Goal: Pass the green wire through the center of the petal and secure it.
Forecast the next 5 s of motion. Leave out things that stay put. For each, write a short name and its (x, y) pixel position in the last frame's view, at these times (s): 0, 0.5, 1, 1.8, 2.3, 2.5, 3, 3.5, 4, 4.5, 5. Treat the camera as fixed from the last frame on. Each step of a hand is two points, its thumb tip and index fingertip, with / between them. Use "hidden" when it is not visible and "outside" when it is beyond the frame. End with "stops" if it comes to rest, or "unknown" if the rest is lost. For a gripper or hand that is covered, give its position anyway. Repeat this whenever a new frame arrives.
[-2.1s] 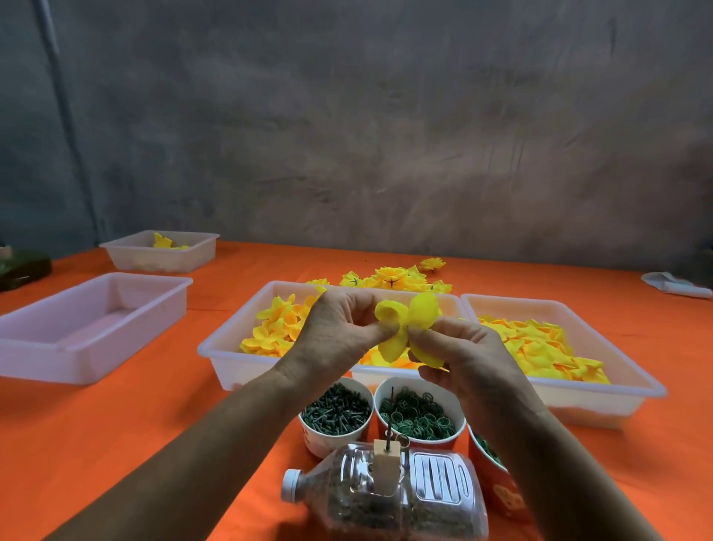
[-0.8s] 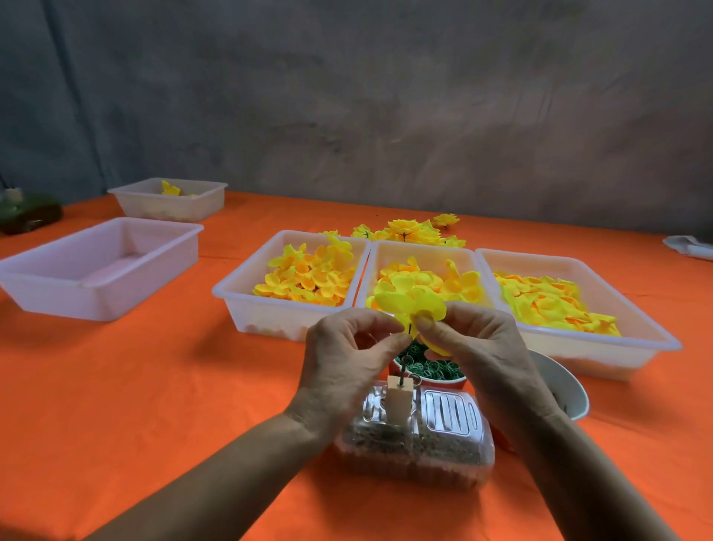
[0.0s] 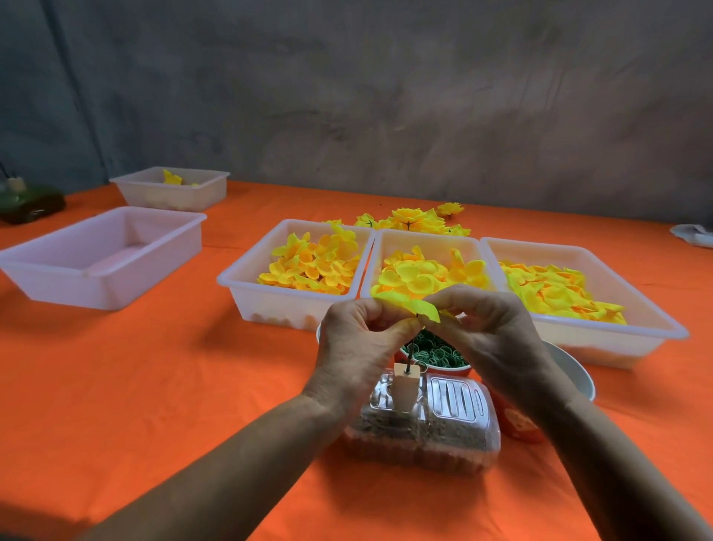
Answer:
small yellow fabric petal: (412, 306) (407, 320) (413, 321) (414, 327) (415, 324) (414, 328) (412, 350) (410, 359) (407, 369) stops
left hand: (426, 318)/(424, 314) (422, 324)/(416, 316) (399, 310)/(403, 298) (399, 310)/(397, 309) (402, 303)/(399, 303) (399, 303)/(395, 312) (393, 317)/(392, 324) (403, 335)/(399, 337) (400, 344)/(392, 355) (401, 342)/(396, 354) (365, 356)/(390, 342)
right hand: (420, 317)/(411, 315) (424, 311)/(418, 313) (427, 310)/(422, 309) (433, 310)/(425, 313) (429, 313)/(427, 309) (428, 312)/(424, 310) (425, 333)/(422, 335) (421, 350)/(418, 344) (418, 355)/(417, 361) (419, 357)/(415, 361) (423, 395)/(418, 361)

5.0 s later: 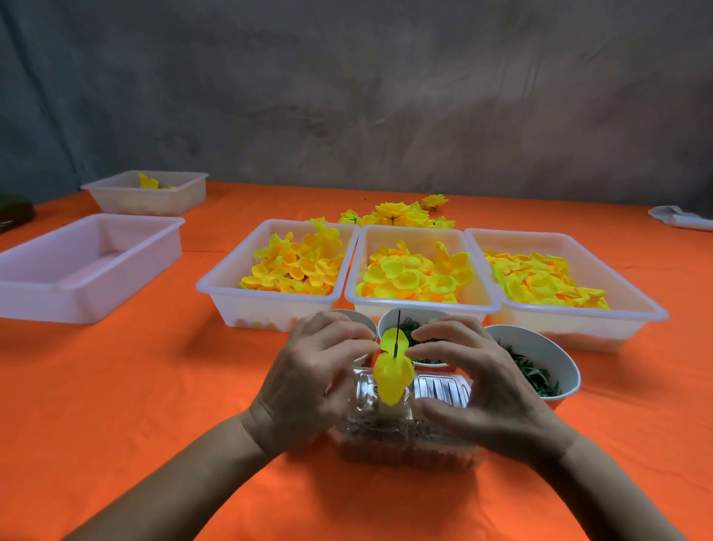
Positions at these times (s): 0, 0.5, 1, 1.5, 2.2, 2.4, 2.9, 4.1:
green plastic ring spacer: hidden hidden hidden hidden (419, 331) (426, 331) (417, 320) (408, 306)
left hand: (349, 359)/(373, 344) (407, 357)/(396, 350) (398, 357)/(391, 354) (399, 354)/(394, 354) (400, 354)/(392, 355) (399, 354)/(394, 354) (399, 353)/(394, 355) (400, 320)/(405, 313)
right hand: (408, 397)/(403, 361) (396, 361)/(397, 358) (443, 326)/(439, 325) (425, 341)/(415, 335) (422, 329)/(418, 323) (425, 332)/(424, 325) (419, 323)/(412, 307) (415, 316)/(412, 295)

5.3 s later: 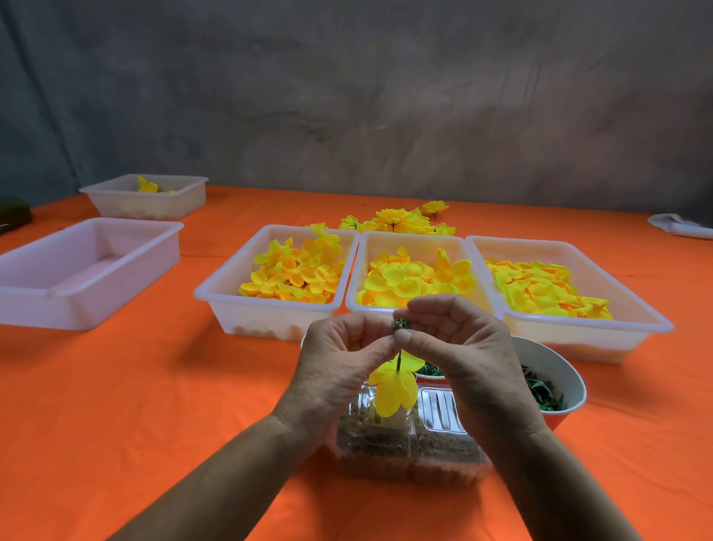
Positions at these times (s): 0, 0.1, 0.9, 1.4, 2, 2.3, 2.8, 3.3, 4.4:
green plastic ring spacer: (400, 325) (400, 325) (398, 328) (399, 346) (398, 363) (400, 364) (398, 366) (398, 365) (396, 372)
left hand: (409, 339)/(409, 335) (410, 340)/(408, 332) (411, 342)/(408, 337) (400, 334)/(396, 348) (398, 355)/(392, 355) (396, 355)/(399, 352) (399, 357)/(400, 354) (388, 347)/(386, 358) (389, 377)/(386, 375)
right hand: (395, 340)/(405, 309) (396, 339)/(406, 309) (404, 350)/(406, 315) (392, 357)/(398, 329) (393, 369)/(397, 353) (398, 364)/(394, 347) (393, 362)/(396, 362) (412, 355)/(405, 350) (386, 372)/(392, 369)

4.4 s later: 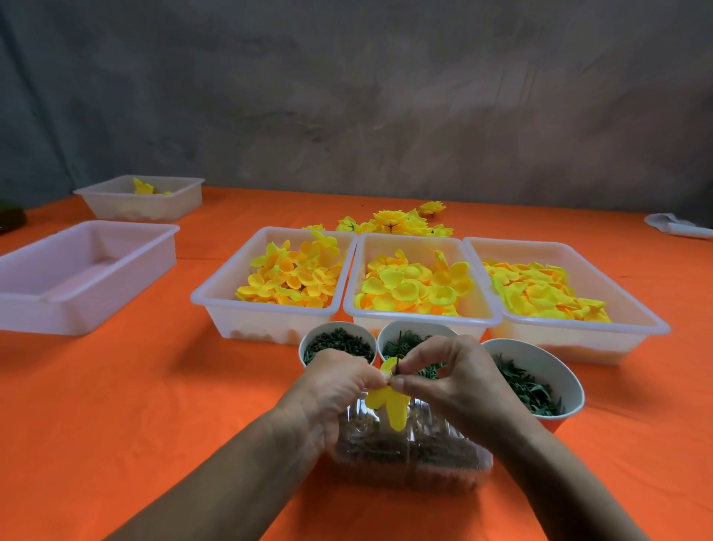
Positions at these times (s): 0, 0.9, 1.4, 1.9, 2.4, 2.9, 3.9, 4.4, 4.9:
large yellow fabric petal: hidden (402, 279) (402, 279) (402, 279) (407, 269) (392, 280) (401, 311) (408, 334) (415, 347)
left hand: (387, 383)/(384, 380) (412, 377)/(400, 378) (405, 381)/(396, 379) (406, 378)/(400, 375) (405, 383)/(400, 375) (369, 301)/(362, 274) (390, 308)/(394, 300) (397, 331)/(399, 312) (398, 336)/(401, 314)
right hand: (384, 379)/(391, 375) (391, 379)/(396, 379) (412, 291)/(411, 280) (411, 289)/(408, 290) (424, 274)/(425, 276) (413, 278)/(415, 281) (410, 318)/(409, 304) (405, 335)/(412, 320) (417, 342)/(414, 336)

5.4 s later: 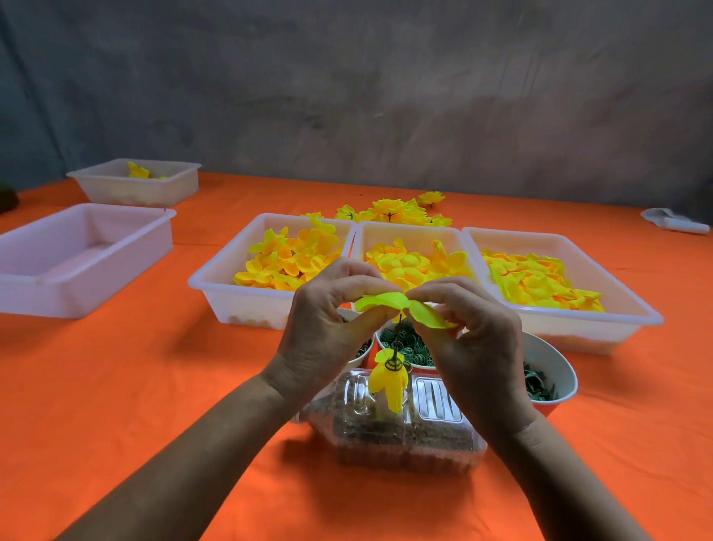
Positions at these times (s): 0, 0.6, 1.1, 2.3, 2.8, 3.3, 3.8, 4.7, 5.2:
large yellow fabric petal: (404, 307) (405, 328) (402, 328) (396, 326) (398, 328) (398, 330) (398, 331) (402, 336) (399, 347)
left hand: (403, 304)/(402, 287) (394, 322)/(401, 303) (387, 311)/(391, 300) (395, 308)/(385, 303) (397, 309)/(388, 303) (396, 314)/(389, 310) (394, 314)/(385, 307) (383, 319)/(381, 320) (383, 324)/(385, 320)
right hand: (406, 307)/(405, 295) (411, 324)/(403, 315) (409, 325)/(410, 317) (413, 325)/(411, 312) (415, 327)/(407, 311) (431, 322)/(409, 312) (405, 326)/(403, 316) (414, 325)/(412, 328) (412, 332)/(405, 326)

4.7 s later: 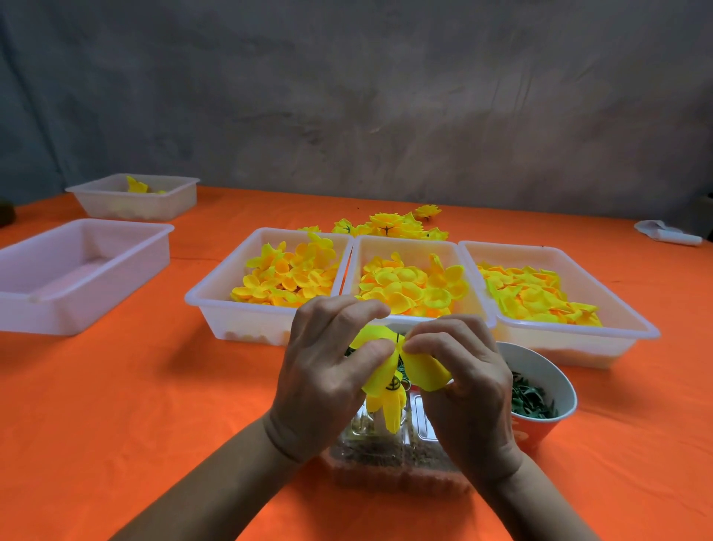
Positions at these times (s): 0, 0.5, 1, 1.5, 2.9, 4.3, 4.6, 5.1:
large yellow fabric petal: (399, 355) (396, 366) (393, 380) (393, 390) (388, 400) stops
left hand: (380, 338)/(378, 338) (381, 343)/(382, 339) (379, 355)/(379, 352) (386, 360)/(381, 362) (406, 375)/(395, 364) (398, 373)/(390, 375) stops
right hand: (411, 344)/(409, 346) (409, 351)/(403, 345) (405, 362)/(401, 362) (405, 373)/(400, 375) (423, 399)/(388, 382) (407, 301)/(404, 301) (441, 295)/(444, 288) (442, 280)/(442, 283)

